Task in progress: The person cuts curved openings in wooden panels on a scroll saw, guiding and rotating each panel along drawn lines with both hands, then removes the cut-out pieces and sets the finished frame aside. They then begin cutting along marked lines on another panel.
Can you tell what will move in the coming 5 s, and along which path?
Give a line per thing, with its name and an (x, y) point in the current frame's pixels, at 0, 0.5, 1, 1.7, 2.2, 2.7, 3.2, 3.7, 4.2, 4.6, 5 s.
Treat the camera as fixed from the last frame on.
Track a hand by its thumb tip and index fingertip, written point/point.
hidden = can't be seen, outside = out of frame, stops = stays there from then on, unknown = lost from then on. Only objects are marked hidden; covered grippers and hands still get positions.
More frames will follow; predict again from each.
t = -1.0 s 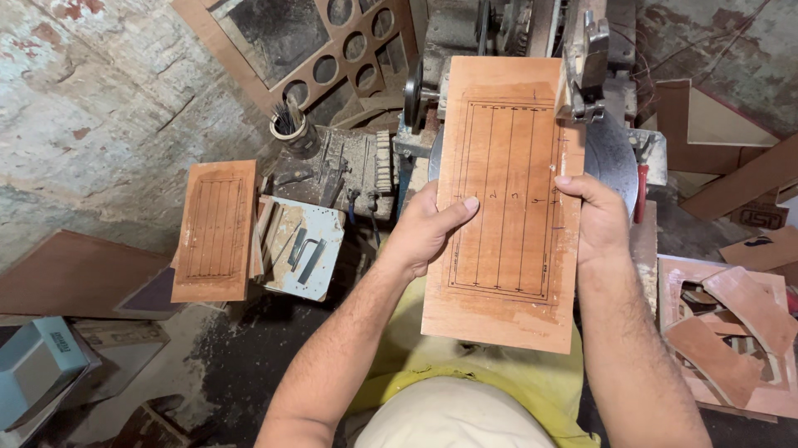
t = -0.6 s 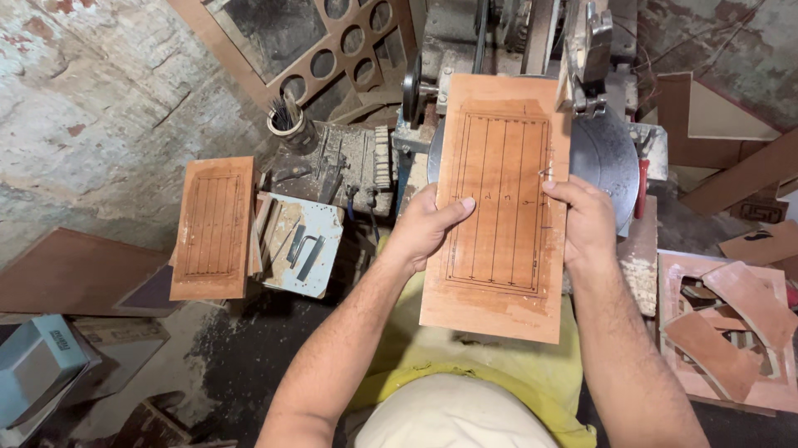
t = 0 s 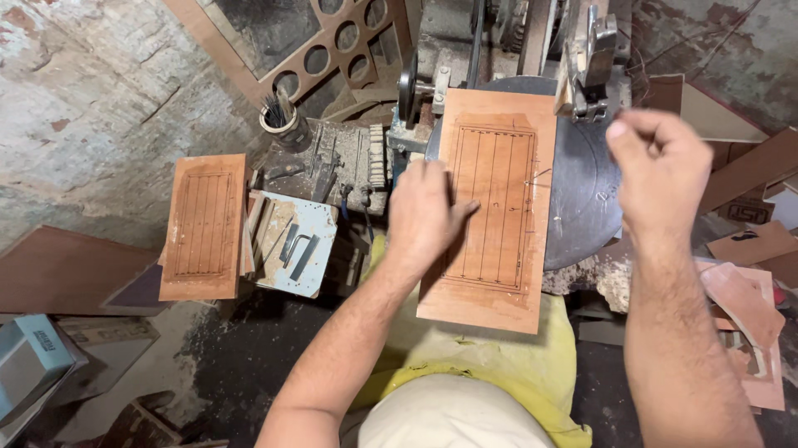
left hand: (480, 207)/(446, 178) (549, 174)/(542, 143) (551, 169)/(543, 140) (506, 181)/(494, 148) (470, 277)/(431, 223) (461, 263)/(432, 212) (464, 269)/(431, 216) (479, 283)/(438, 232) (466, 269)/(433, 217) stops
right hand: (617, 127)/(620, 117) (586, 116)/(602, 109) (559, 181)/(558, 170) (601, 74)/(591, 75) (692, 100)/(679, 115) (593, 212)/(610, 188) (567, 210)/(582, 160) (561, 240)/(555, 175) (553, 241)/(559, 174) stops

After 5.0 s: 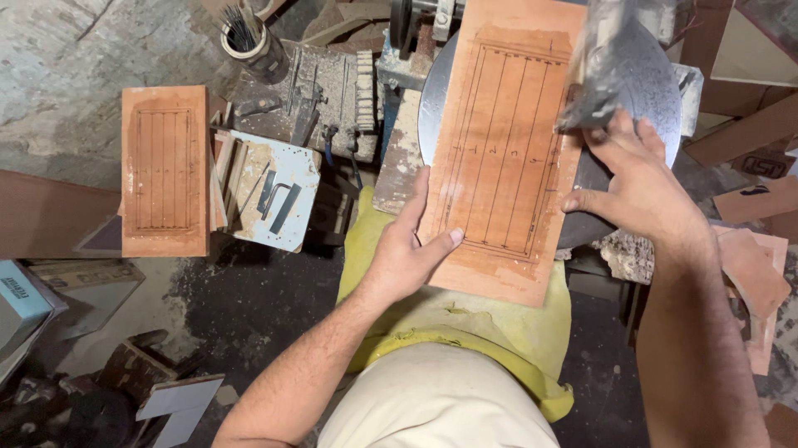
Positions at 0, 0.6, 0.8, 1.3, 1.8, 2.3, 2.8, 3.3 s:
wooden panel with drawn lines: (505, 151) (510, 153) (512, 149) (505, 148) (504, 144) (509, 140) (510, 136) (508, 132)
left hand: (457, 234)/(423, 169) (464, 243)/(425, 178) (464, 241)/(427, 176) (461, 233)/(423, 168) (459, 233)/(422, 168) (462, 226)/(425, 160) (464, 223)/(427, 160) (464, 217)/(426, 155)
right hand: (561, 207)/(581, 124) (566, 204)/(580, 124) (570, 202)/(579, 125) (564, 201)/(577, 130) (562, 198)/(577, 121) (564, 192)/(576, 117) (564, 189)/(578, 121) (568, 185)/(578, 124)

